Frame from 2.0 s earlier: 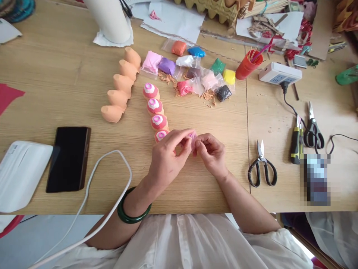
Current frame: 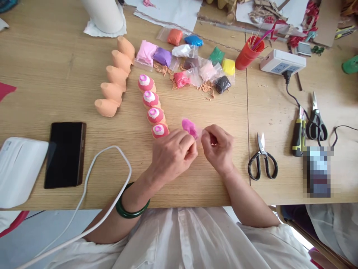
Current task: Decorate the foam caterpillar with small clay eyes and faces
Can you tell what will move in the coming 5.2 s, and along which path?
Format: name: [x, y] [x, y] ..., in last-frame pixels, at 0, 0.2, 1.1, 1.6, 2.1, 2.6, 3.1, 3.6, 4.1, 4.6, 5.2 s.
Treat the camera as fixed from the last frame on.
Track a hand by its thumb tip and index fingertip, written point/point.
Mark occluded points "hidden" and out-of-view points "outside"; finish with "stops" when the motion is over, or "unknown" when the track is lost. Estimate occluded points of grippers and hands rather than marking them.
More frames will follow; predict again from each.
bag of magenta clay: [190, 129] [193, 130] [189, 130] [184, 129] [186, 130] [191, 129] [195, 130] [189, 130] [184, 135] [194, 143] [190, 152]
left hand: [190, 138]/[187, 152] [188, 134]/[182, 147] [192, 133]/[185, 147] [188, 131]/[188, 143] [189, 132]/[186, 145] [185, 133]/[179, 146] [187, 134]/[185, 140] [187, 137]/[194, 118] [184, 134]/[191, 128] [196, 143]/[202, 133] [195, 136]/[195, 142]
right hand: [203, 133]/[203, 143] [197, 134]/[201, 143] [201, 138]/[195, 137] [198, 134]/[188, 134] [196, 135]/[194, 134] [202, 134]/[203, 145] [201, 135]/[203, 145] [194, 137]/[194, 145] [192, 144]/[190, 149] [206, 132]/[208, 142] [197, 139]/[201, 142]

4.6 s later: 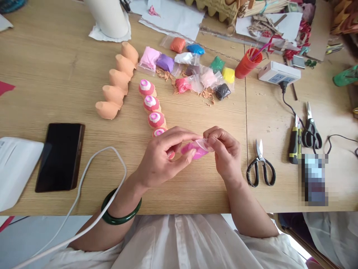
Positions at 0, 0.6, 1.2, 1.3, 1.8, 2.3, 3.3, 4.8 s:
bag of magenta clay: [195, 149] [190, 160] [185, 162] [184, 162] [189, 160] [183, 159] [199, 70] [180, 72]
bag of black clay: [222, 91] [222, 91] [222, 91] [222, 91] [222, 91] [222, 91] hidden [193, 125]
caterpillar strip with pink and white clay tops: [156, 120] [156, 120] [156, 120] [156, 120] [156, 120] [156, 120] [152, 124] [172, 148]
left hand: [197, 149]/[203, 139] [196, 142]/[196, 147] [195, 140]/[190, 149] [197, 143]/[195, 146] [190, 138]/[192, 148] [188, 138]/[186, 150] [136, 104]/[141, 87] [184, 126]/[187, 136]
right hand: [207, 138]/[209, 148] [198, 145]/[201, 147] [195, 146]/[198, 148] [194, 146]/[198, 149] [196, 144]/[198, 146] [196, 144]/[198, 148] [203, 72]/[208, 78] [199, 135]/[196, 113]

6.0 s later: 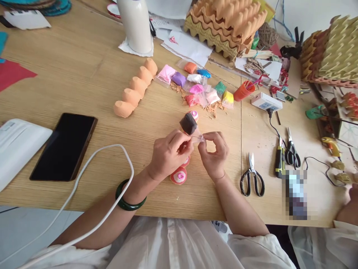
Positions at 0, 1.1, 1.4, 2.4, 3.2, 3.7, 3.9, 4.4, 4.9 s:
bag of black clay: [190, 126] [190, 141] [187, 138] [187, 144] [186, 141] [184, 132] [184, 132] [186, 134] [182, 129]
small pinch of black clay: hidden hidden hidden hidden [203, 139] [218, 128] [216, 128] [215, 131] [215, 133]
left hand: [191, 139]/[189, 143] [193, 143]/[202, 124] [190, 143]/[199, 119] [201, 157]/[198, 128] [200, 152]/[197, 134] [197, 140]/[192, 124] [195, 140]/[191, 122] [197, 141]/[195, 124] [192, 136]/[187, 120]
right hand: [203, 139]/[199, 142] [204, 139]/[195, 135] [196, 143]/[188, 131] [195, 150]/[194, 148] [201, 141]/[200, 142] [217, 128]/[213, 123] [212, 134]/[212, 123] [202, 137]/[198, 137] [222, 122]/[212, 124]

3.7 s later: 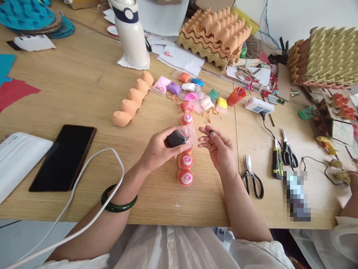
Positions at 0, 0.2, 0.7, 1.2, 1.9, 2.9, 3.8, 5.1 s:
bag of black clay: [179, 137] [179, 137] [181, 140] [177, 134] [180, 140] [179, 154] [179, 151] [178, 150]
left hand: [191, 145]/[187, 130] [190, 145]/[186, 128] [192, 146]/[190, 129] [187, 141]/[182, 126] [191, 142]/[188, 138] [189, 140]/[184, 150] [191, 145]/[190, 145] [180, 132]/[178, 146]
right hand: [210, 132]/[207, 128] [206, 138]/[206, 127] [196, 141]/[193, 141] [216, 126]/[206, 129] [192, 144]/[195, 149] [186, 149]/[189, 154] [187, 147]/[191, 151] [190, 143]/[192, 151]

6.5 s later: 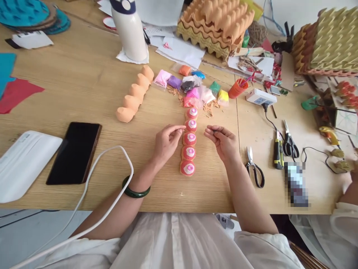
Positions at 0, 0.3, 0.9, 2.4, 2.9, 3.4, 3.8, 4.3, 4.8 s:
small pinch of black clay: [213, 132] [210, 135] [202, 144] [202, 143] [202, 144] [202, 143] [203, 143] [202, 144] [208, 141]
left hand: [182, 129]/[186, 128] [185, 132]/[192, 130] [199, 146]/[205, 143] [201, 145]/[206, 139] [201, 146]/[206, 142] [200, 146]/[205, 141] [201, 146]/[205, 140] [201, 146]/[204, 144] [194, 136]/[194, 136]
right hand: [211, 130]/[214, 129] [212, 134]/[210, 135] [204, 141]/[202, 151] [205, 141]/[203, 147] [205, 143]/[201, 147] [206, 142]/[202, 147] [206, 141]/[202, 147] [206, 141]/[202, 148] [211, 138]/[207, 143]

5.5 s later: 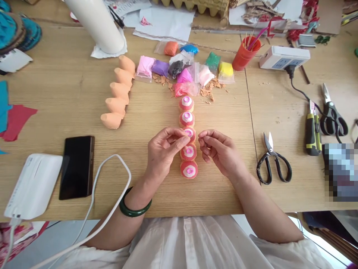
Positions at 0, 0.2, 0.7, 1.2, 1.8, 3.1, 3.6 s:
left hand: [190, 137]/[185, 137] [185, 132]/[189, 137] [184, 132]/[187, 139] [195, 143]/[200, 148] [188, 138]/[195, 146] [198, 147]/[203, 140] [195, 143]/[194, 145]
right hand: [202, 136]/[201, 137] [201, 137]/[199, 139] [205, 131]/[202, 132] [193, 149]/[192, 144] [200, 137]/[202, 144] [198, 141]/[198, 149] [197, 142]/[197, 154]

